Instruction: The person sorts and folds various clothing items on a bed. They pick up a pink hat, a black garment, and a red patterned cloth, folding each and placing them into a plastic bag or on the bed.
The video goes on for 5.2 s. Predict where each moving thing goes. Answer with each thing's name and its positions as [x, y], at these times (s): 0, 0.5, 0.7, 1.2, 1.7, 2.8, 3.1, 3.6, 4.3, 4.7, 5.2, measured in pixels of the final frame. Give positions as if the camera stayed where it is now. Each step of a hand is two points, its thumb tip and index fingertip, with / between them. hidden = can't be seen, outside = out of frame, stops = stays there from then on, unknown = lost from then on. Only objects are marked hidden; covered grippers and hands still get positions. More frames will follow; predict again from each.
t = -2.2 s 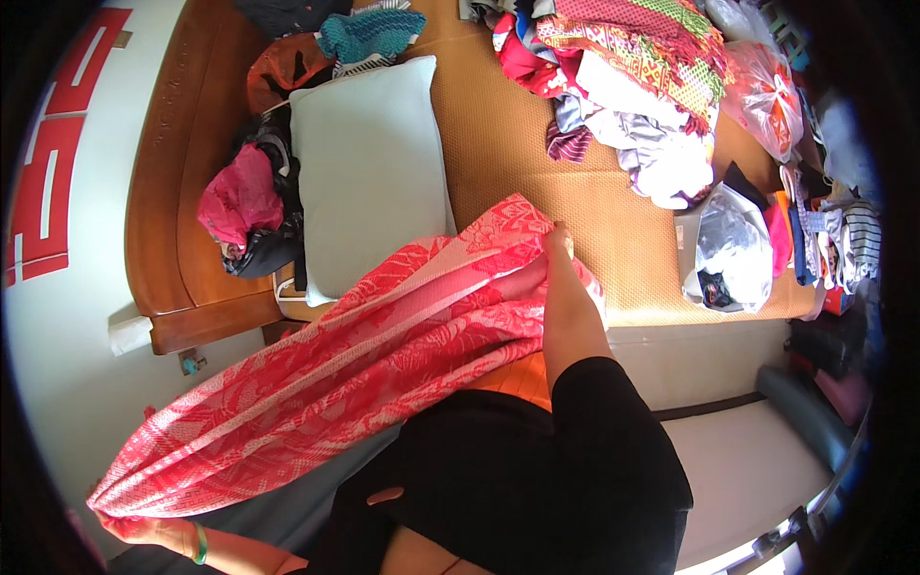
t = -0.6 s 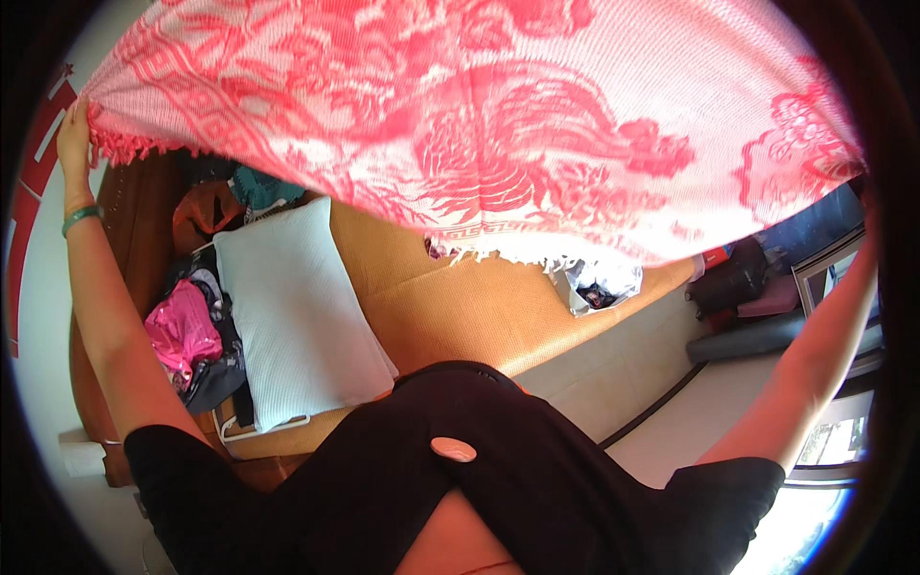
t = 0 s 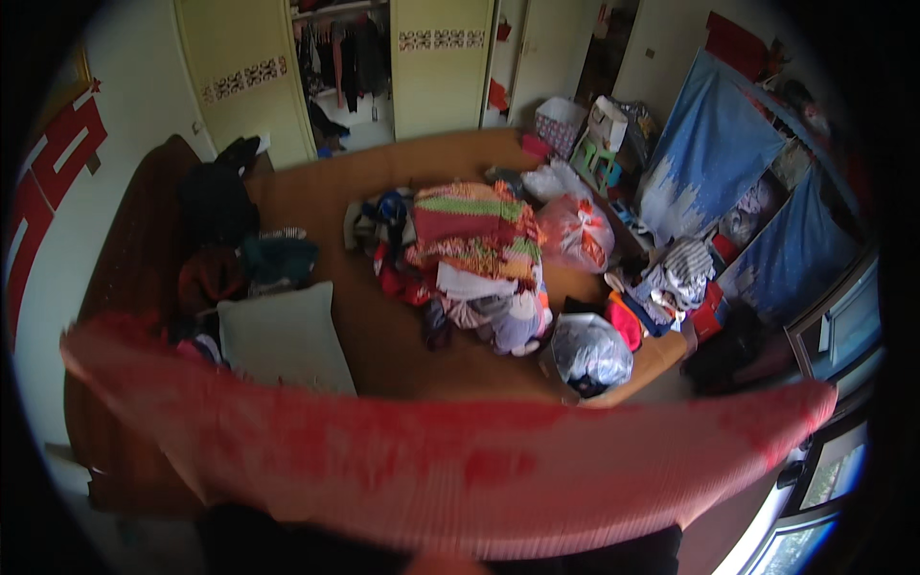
red patterned fringed cloth: [453, 460] [436, 527] [436, 526] [446, 500] [454, 451] [378, 232] [417, 275] [432, 302] [437, 400] [435, 434] [455, 401]
left hand: [117, 340]/[112, 328] [227, 370]/[228, 358] [244, 315]/[250, 300] [386, 93]/[403, 91] [402, 116]/[420, 116] [220, 81]/[228, 74] [192, 108]/[193, 98] [260, 104]/[270, 95] [249, 400]/[253, 397] [307, 446]/[311, 451] [389, 347]/[387, 344]
right hand: [820, 279]/[821, 268] [696, 179]/[693, 164] [666, 161]/[658, 142] [450, 107]/[446, 115] [418, 111]/[424, 116] [561, 248]/[568, 229] [639, 139]/[642, 121] [652, 146]/[649, 140] [602, 498]/[607, 492] [530, 519]/[527, 512] [535, 405]/[547, 406]

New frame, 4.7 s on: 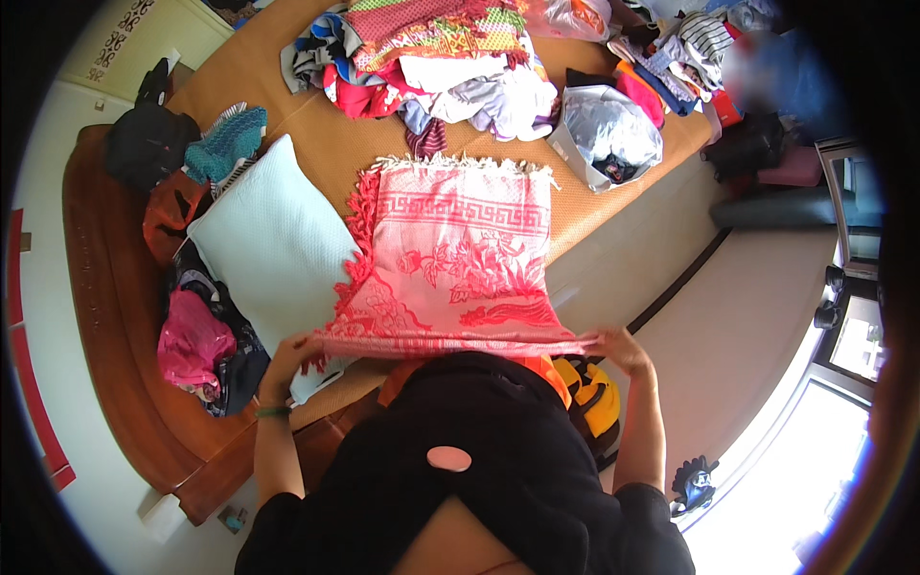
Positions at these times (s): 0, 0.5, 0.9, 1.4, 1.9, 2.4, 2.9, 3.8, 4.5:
red patterned fringed cloth: [453, 266] [465, 211] [459, 223] [476, 175] [560, 140] [574, 240] [468, 218] [474, 216] [472, 205]
left hand: [318, 341]/[325, 342] [365, 178]/[363, 176] [435, 295]/[436, 302] [436, 255]/[406, 232] [432, 193]/[424, 184] [469, 257]/[469, 245] [422, 265]/[423, 271] [425, 257]/[435, 257] [384, 225]/[400, 222]
right hand: [586, 345]/[582, 337] [558, 197]/[570, 194] [521, 263]/[528, 264] [502, 163]/[491, 162] [645, 104]/[624, 91] [723, 165]/[698, 146] [544, 211]/[535, 216] [520, 268]/[498, 272] [554, 178]/[551, 175]

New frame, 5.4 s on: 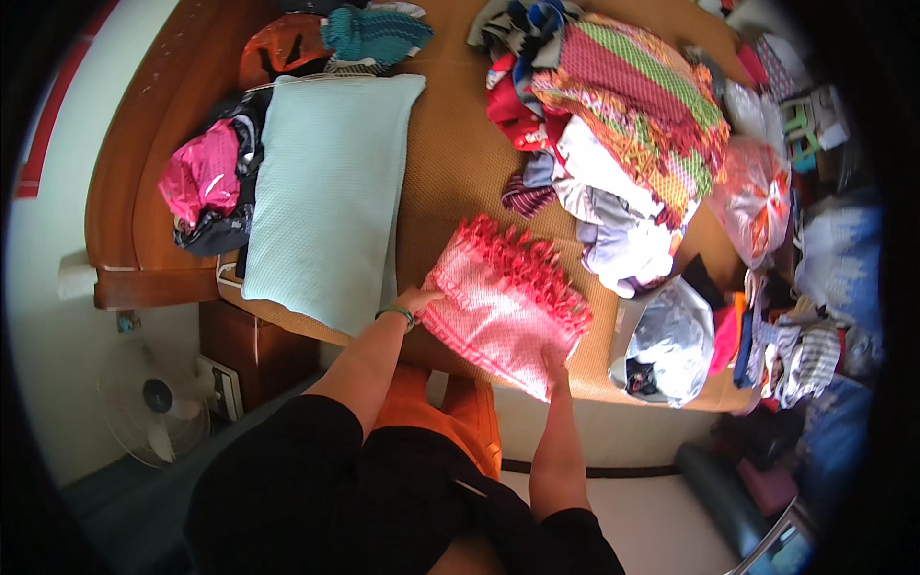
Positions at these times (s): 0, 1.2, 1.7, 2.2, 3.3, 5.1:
red patterned fringed cloth: [506, 305] [290, 218] stops
multicolored striped fringed cloth: [640, 108] [640, 108] [640, 108] [640, 108] [661, 96] [477, 321]
left hand: [444, 295]/[435, 304] [269, 165]/[253, 145] [331, 245]/[309, 218] [335, 245]/[314, 218] [368, 355]/[370, 360] [342, 276]/[364, 280]
right hand: [543, 350]/[543, 347] [328, 335]/[333, 331] [488, 379]/[490, 378] [492, 367]/[491, 368] [679, 128]/[672, 138] [475, 388]/[489, 385]

